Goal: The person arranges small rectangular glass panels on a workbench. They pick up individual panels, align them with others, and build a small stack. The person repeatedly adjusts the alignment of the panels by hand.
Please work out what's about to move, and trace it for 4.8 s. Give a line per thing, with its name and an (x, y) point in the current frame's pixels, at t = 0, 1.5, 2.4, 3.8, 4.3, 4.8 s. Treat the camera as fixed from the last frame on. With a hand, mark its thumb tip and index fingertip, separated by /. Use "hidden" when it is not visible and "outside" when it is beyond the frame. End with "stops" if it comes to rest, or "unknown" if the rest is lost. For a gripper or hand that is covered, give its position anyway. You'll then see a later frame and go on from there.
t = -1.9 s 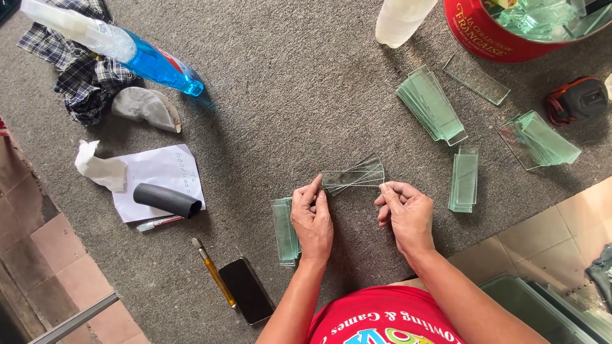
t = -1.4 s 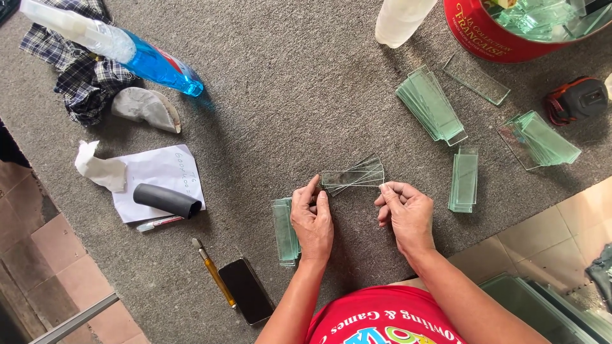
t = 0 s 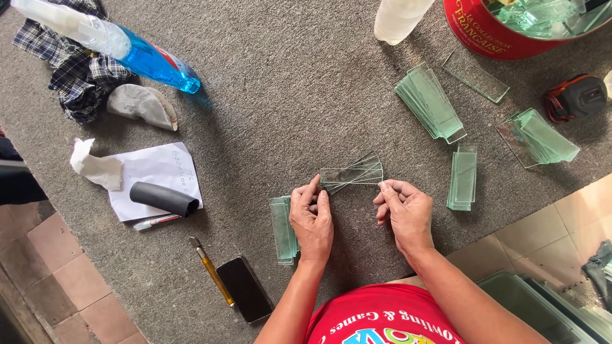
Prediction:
left hand: (322, 194)/(318, 176) (317, 230)/(302, 210) (335, 204)/(302, 173) (336, 205)/(305, 172) (295, 236)/(269, 228) (284, 239)/(268, 230)
right hand: (383, 183)/(379, 185) (384, 185)/(380, 185) (383, 188)/(381, 186) (382, 188)/(381, 186) (391, 206)/(386, 202) (405, 233)/(400, 227)

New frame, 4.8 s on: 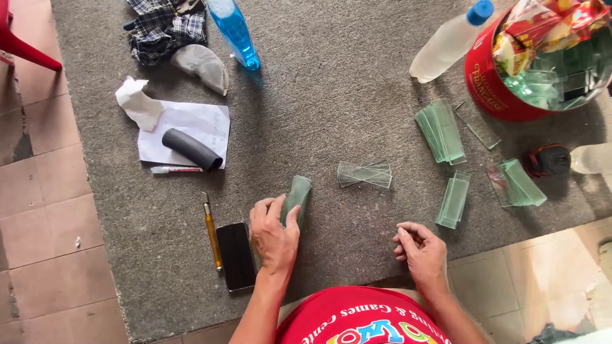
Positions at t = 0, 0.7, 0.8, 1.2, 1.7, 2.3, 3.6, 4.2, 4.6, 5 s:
small rectangular glass panel: (296, 199) (397, 238) (403, 233) (412, 211) (392, 178) (387, 165) (379, 160) stops
left hand: (297, 210)/(285, 197) (373, 235)/(367, 229) (373, 229)/(366, 223) (366, 206)/(365, 201) (350, 175)/(351, 164) (346, 159)/(352, 152) (345, 151)/(352, 150) (340, 155)/(348, 153) stops
right hand: (400, 232)/(396, 227) (411, 232)/(400, 232) (412, 231)/(403, 230) (419, 219)/(412, 219) (400, 200)/(395, 202) (392, 194)/(388, 196) (386, 189)/(379, 193) stops

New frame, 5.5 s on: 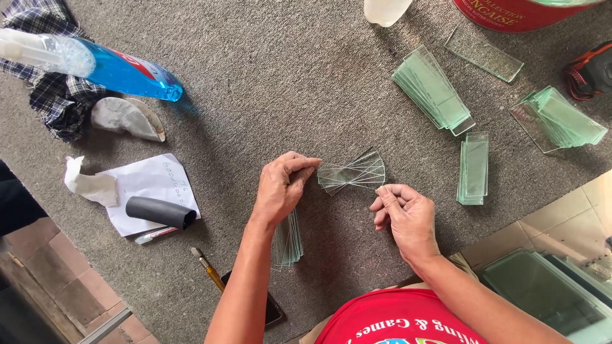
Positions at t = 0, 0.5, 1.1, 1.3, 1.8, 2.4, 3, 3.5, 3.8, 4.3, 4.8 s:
left hand: (311, 169)/(321, 163) (312, 167)/(321, 162) (311, 169)/(321, 164) (311, 169)/(321, 165) (311, 170)/(320, 165) (312, 170)/(320, 165) (312, 169)/(321, 163) (313, 170)/(321, 163) (312, 170)/(322, 163) (291, 176)/(282, 153) (282, 257)/(271, 250)
right hand: (381, 188)/(375, 193) (382, 188)/(375, 193) (383, 188)/(376, 192) (382, 188)/(376, 192) (382, 188)/(375, 192) (382, 188)/(376, 192) (384, 186)/(376, 191) (383, 187)/(376, 192) (383, 188)/(376, 192) (391, 191)/(383, 195) (410, 239)/(404, 240)

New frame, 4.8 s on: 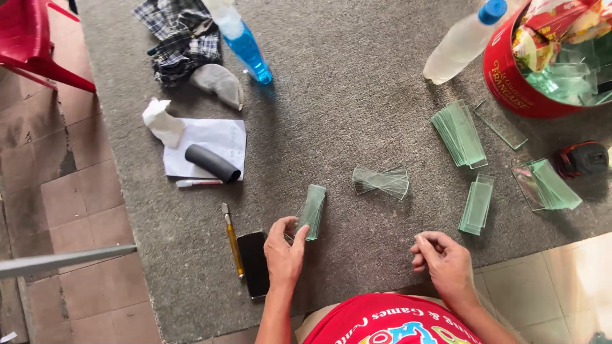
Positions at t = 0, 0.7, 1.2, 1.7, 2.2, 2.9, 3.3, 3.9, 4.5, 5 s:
small rectangular glass panel: (304, 215) (375, 249) (388, 232) (380, 184) (381, 180) stops
left hand: (306, 228)/(297, 221) (357, 243)/(351, 242) (358, 222)/(359, 214) (353, 168)/(361, 160) (352, 160)/(363, 157) (346, 159)/(361, 158) (345, 160)/(361, 157) (347, 160)/(363, 157) stops
right hand: (418, 239)/(413, 241) (401, 253)/(393, 250) (414, 246)/(409, 250) (391, 208)/(385, 210) (398, 201)/(391, 204) stops

